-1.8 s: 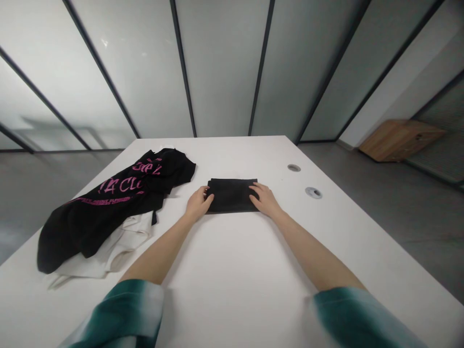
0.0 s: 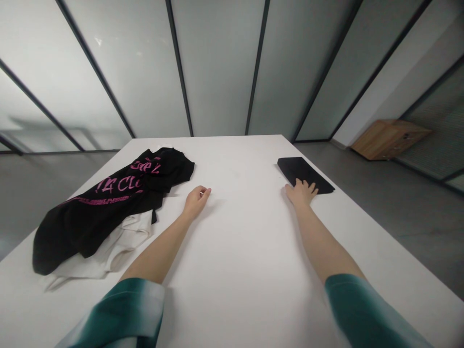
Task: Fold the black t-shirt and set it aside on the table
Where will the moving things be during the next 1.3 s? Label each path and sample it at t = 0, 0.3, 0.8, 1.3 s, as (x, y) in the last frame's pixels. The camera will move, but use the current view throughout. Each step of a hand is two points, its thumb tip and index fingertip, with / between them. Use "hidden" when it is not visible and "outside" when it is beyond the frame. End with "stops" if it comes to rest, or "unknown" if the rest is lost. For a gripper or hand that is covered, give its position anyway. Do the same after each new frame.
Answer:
right hand: (288, 184)/(295, 179) (258, 191)/(258, 182) (249, 195)/(253, 186) (252, 194)/(253, 186)

